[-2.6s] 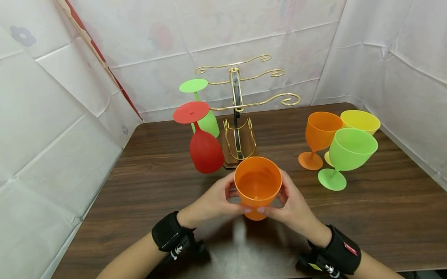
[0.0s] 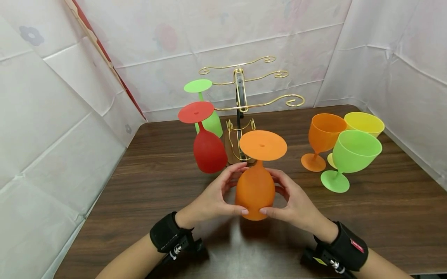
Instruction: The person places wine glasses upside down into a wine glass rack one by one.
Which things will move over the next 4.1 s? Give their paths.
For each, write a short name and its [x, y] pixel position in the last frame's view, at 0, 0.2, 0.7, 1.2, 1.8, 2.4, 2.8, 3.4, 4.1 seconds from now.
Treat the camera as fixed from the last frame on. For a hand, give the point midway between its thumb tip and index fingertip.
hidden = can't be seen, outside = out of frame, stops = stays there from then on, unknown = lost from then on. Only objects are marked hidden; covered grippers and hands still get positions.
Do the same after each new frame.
orange plastic wine glass: [256, 181] [256, 180] [255, 181] [236, 178] [188, 180] [174, 170] [172, 149] [170, 129] [172, 116]
left hand: [243, 186] [244, 188] [246, 190] [226, 186] [180, 188] [166, 178] [164, 156] [163, 135] [165, 123]
right hand: [256, 190] [255, 190] [255, 189] [261, 187] [270, 184] stops

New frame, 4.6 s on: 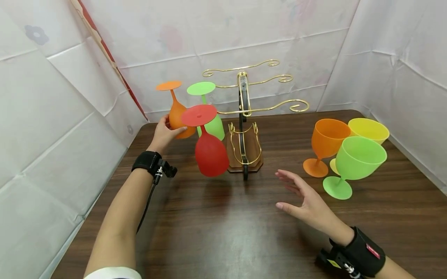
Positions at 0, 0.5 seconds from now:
orange plastic wine glass: [179, 113] [191, 101]
left hand: [172, 120] [185, 109]

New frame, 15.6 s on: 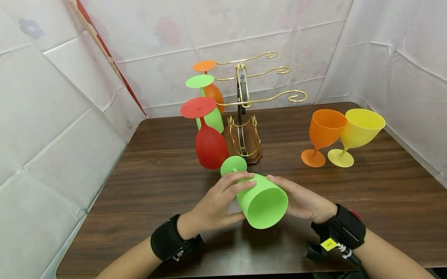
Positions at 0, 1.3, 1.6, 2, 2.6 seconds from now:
green plastic wine glass: [257, 195] [258, 179] [255, 177] [255, 175] [274, 141]
left hand: [248, 200] [241, 188] [240, 188] [239, 186] [228, 183]
right hand: [257, 183] [259, 182] [257, 181] [254, 182] [272, 150]

